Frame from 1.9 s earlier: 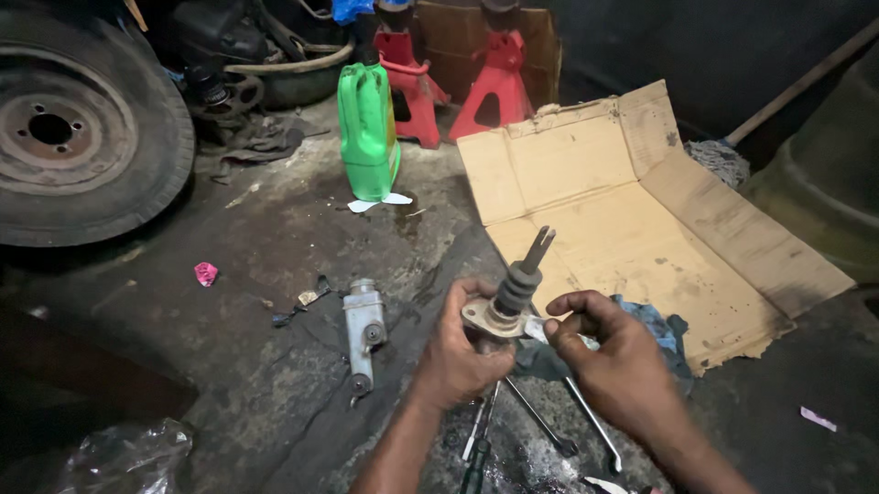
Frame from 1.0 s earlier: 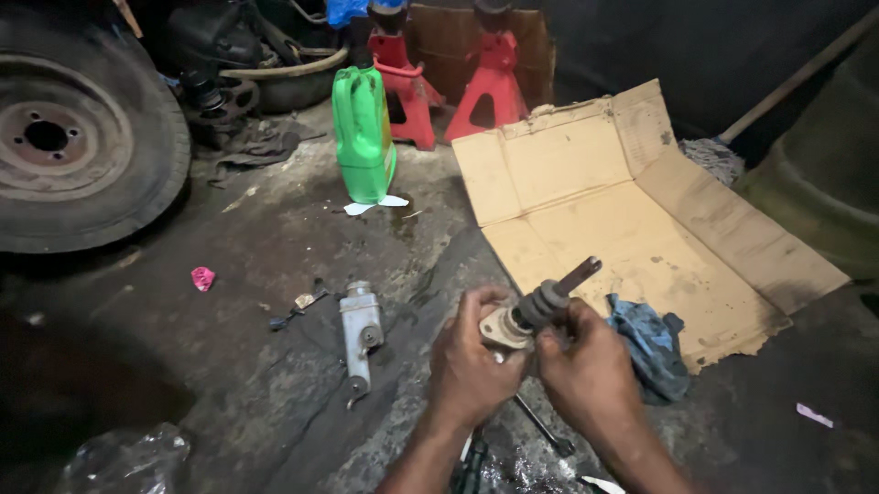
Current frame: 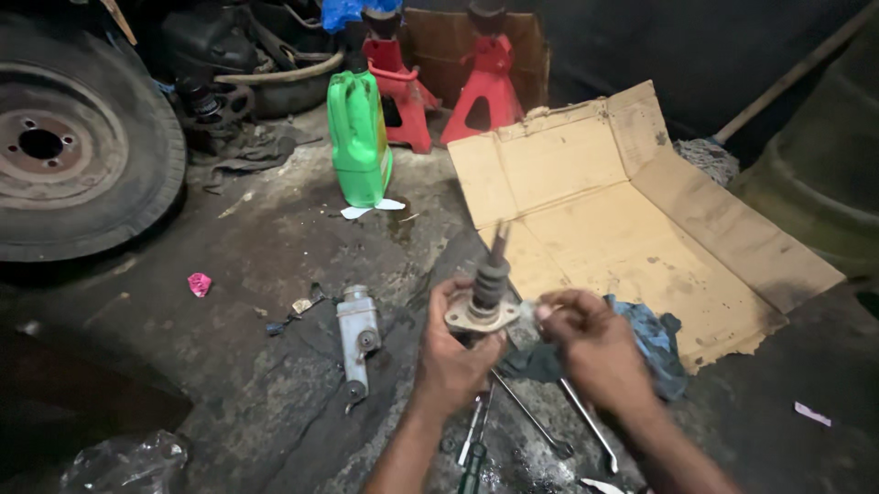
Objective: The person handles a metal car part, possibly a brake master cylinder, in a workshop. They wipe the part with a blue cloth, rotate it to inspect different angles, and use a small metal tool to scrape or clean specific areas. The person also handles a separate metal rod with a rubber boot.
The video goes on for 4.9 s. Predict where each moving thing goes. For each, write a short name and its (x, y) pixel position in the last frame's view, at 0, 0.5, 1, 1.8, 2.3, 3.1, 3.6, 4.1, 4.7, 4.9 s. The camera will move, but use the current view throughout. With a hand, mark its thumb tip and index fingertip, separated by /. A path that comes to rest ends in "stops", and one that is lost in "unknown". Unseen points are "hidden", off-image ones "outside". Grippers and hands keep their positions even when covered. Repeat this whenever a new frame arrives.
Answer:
metal brake master cylinder with pushrod and rubber boot: (482, 316) (480, 313) (487, 317) (504, 330) (463, 317) (477, 328) (466, 323) (486, 346) (501, 356) (480, 328)
small flat gray scraper blade: (527, 321) (538, 312) (517, 327) (520, 295) (499, 337) (509, 328) (514, 332) (520, 330) (514, 342) (512, 346)
left hand: (503, 330)/(474, 281) (496, 331)/(477, 292) (502, 330)/(469, 268) (505, 348)/(479, 276) (485, 342)/(448, 267) (495, 354)/(464, 262) (477, 352)/(464, 263) (495, 379)/(495, 273) (506, 391)/(504, 284) (492, 357)/(469, 270)
right hand: (536, 310)/(536, 302) (560, 320)/(542, 320) (526, 340)/(528, 332) (525, 329)/(521, 318) (510, 351)/(509, 329) (514, 342)/(525, 317) (529, 358)/(531, 343) (520, 337)/(521, 325) (530, 347)/(527, 333) (516, 357)/(524, 335)

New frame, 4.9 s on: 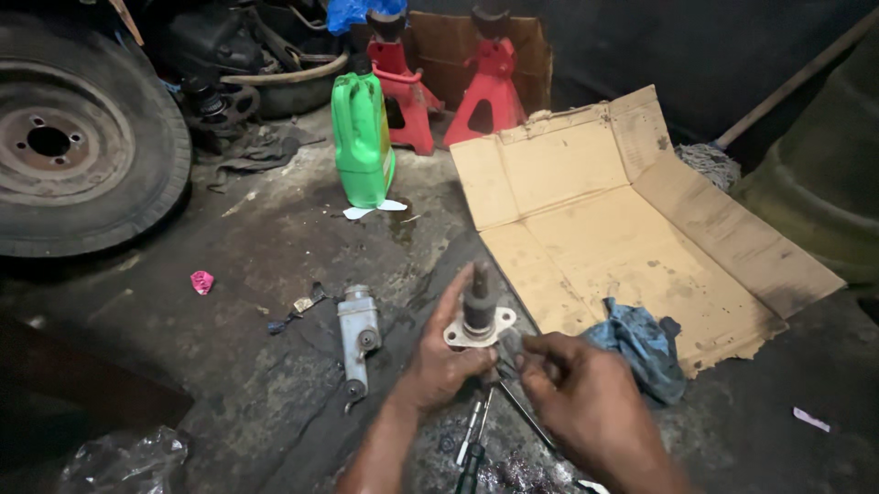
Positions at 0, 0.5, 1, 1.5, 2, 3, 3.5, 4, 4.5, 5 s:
metal brake master cylinder with pushrod and rubber boot: (479, 329) (487, 334) (496, 343) (493, 343) (485, 338) (499, 338) (490, 332) (497, 350) (505, 361) (503, 363)
small flat gray scraper blade: (511, 347) (514, 329) (514, 335) (514, 342) (514, 349) (515, 343) (516, 340) (521, 326) hidden hidden
left hand: (491, 358)/(469, 271) (494, 360)/(474, 299) (495, 362)/(487, 300) (504, 359)/(491, 306) (496, 357)/(485, 301) (515, 343)/(481, 308) (515, 336)/(473, 308) (498, 364)/(486, 311) (505, 371)/(510, 317) (506, 371)/(510, 311)
right hand: (515, 358)/(524, 336) (518, 332)/(527, 328) (513, 333)/(517, 330) (526, 341)/(528, 326) (516, 350)/(525, 339) (524, 339)/(536, 329) (523, 343)/(531, 335) (531, 339)/(535, 334) stops

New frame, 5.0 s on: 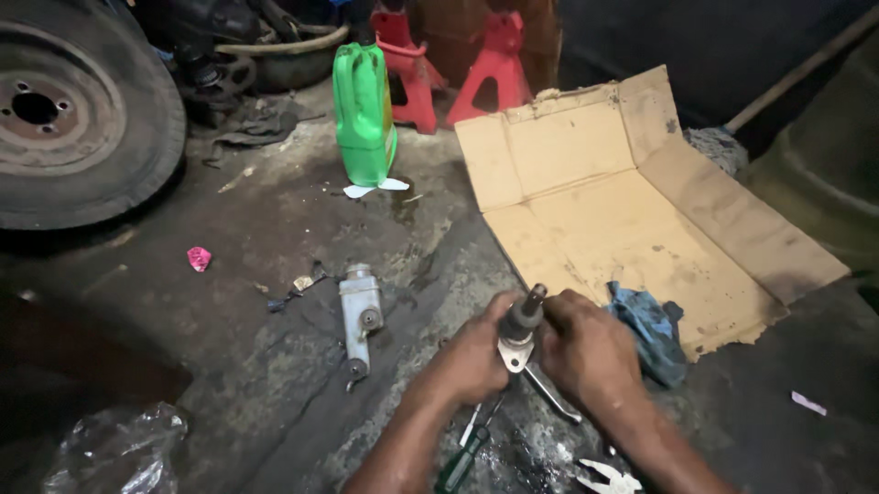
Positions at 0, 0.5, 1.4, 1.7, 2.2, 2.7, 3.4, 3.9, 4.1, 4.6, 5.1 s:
metal brake master cylinder with pushrod and rubber boot: (515, 344) (515, 343) (497, 306) (496, 293) (520, 308) (515, 304) (514, 308) (513, 303) (512, 306) (516, 310) (517, 311)
small flat gray scraper blade: hidden hidden (549, 307) (556, 286) (536, 286) (540, 289) (539, 290) (550, 294) (557, 292) (532, 296) (542, 301)
left hand: (517, 352)/(523, 292) (523, 353)/(524, 289) (519, 316)/(502, 280) (496, 296)/(510, 306) (507, 287)/(538, 307) (470, 274)/(526, 329) (476, 281)/(514, 327) (470, 281)/(518, 327) (470, 277)/(521, 322) (488, 280)/(503, 330) (491, 280)/(501, 303)
right hand: (546, 324)/(544, 312) (546, 318)/(549, 308) (549, 312)/(550, 303) (573, 303)/(561, 293) (556, 305)/(541, 285) (565, 304)/(547, 283) (558, 309)/(543, 293) (572, 309)/(560, 292) (582, 305)/(565, 287) (561, 313)/(544, 300) (570, 321)/(551, 296)

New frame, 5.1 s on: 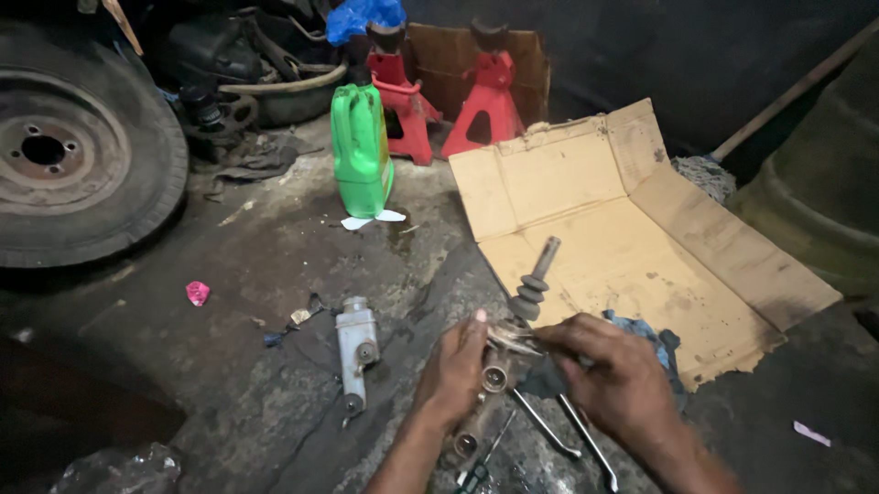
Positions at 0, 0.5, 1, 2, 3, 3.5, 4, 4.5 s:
metal brake master cylinder with pushrod and rubber boot: (505, 346) (503, 346) (496, 345) (493, 347) (480, 347) (495, 350) (486, 353) (496, 355)
small flat gray scraper blade: (527, 336) (533, 336) (525, 333) (512, 337) (507, 353) (501, 346) (512, 338) (485, 350)
left hand: (479, 315)/(490, 337) (464, 312)/(501, 333) (461, 311)/(501, 334) (470, 300)/(500, 329) (451, 322)/(497, 344) (460, 318)/(502, 326) (443, 317)/(513, 323) (466, 319)/(520, 347)
right hand: (555, 356)/(536, 332) (564, 351)/(546, 330) (549, 352)/(532, 328) (542, 364)/(525, 336) (531, 366)/(517, 345) (533, 363)/(517, 341) (535, 351)/(520, 332) (526, 367)/(503, 346)

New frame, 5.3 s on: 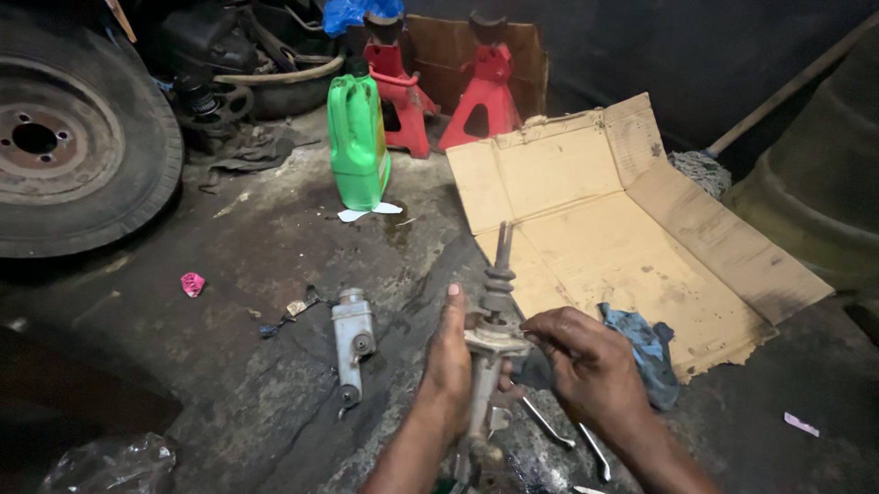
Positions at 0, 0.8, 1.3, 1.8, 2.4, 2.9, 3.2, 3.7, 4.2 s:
metal brake master cylinder with pushrod and rubber boot: (493, 343) (495, 353) (492, 344) (503, 349) (496, 349) (498, 344) (507, 336) (515, 337) (521, 344)
small flat gray scraper blade: (522, 329) (517, 347) (521, 332) (523, 337) (524, 341) (507, 331) (528, 322) stops
left hand: (449, 290)/(505, 330) (450, 300)/(506, 329) (451, 304)/(517, 336) (451, 307)/(499, 342) (446, 305)/(503, 329) (448, 299)/(490, 337) (514, 319)/(503, 328) (518, 362)/(514, 314) (522, 364)/(521, 315)

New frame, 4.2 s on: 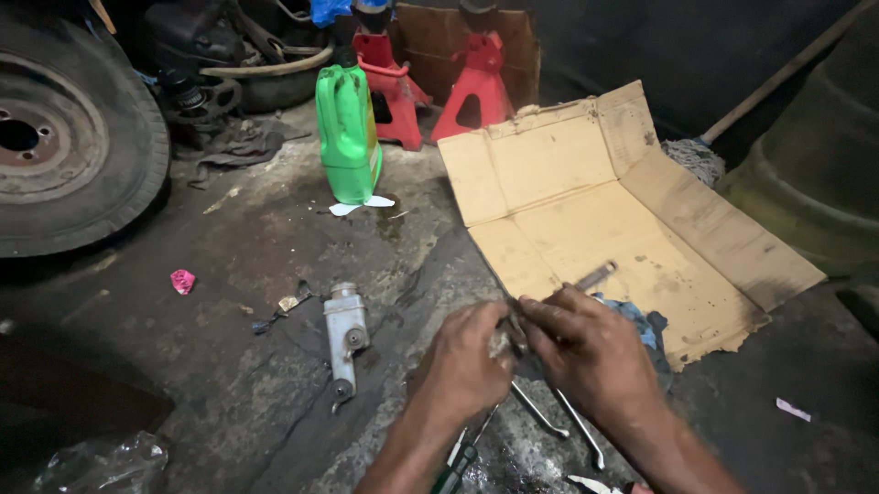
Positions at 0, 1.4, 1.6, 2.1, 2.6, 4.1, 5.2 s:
metal brake master cylinder with pushrod and rubber boot: (512, 333) (502, 309) (502, 308) (485, 327) (474, 331) (464, 352) (433, 344)
small flat gray scraper blade: (515, 306) (537, 300) (538, 299) (516, 317) (506, 322) (496, 347) (515, 342)
left hand: (514, 353)/(513, 304) (496, 320)/(507, 305) (495, 318)/(510, 308) (443, 299)/(488, 306) (437, 309)/(464, 308) (426, 288)/(457, 323) (404, 284)/(442, 305)
right hand: (531, 334)/(521, 305) (562, 322)/(540, 300) (568, 313)/(548, 294) (523, 334)/(518, 306) (513, 341)/(508, 320) (505, 356)/(504, 344) (518, 352)/(515, 331)

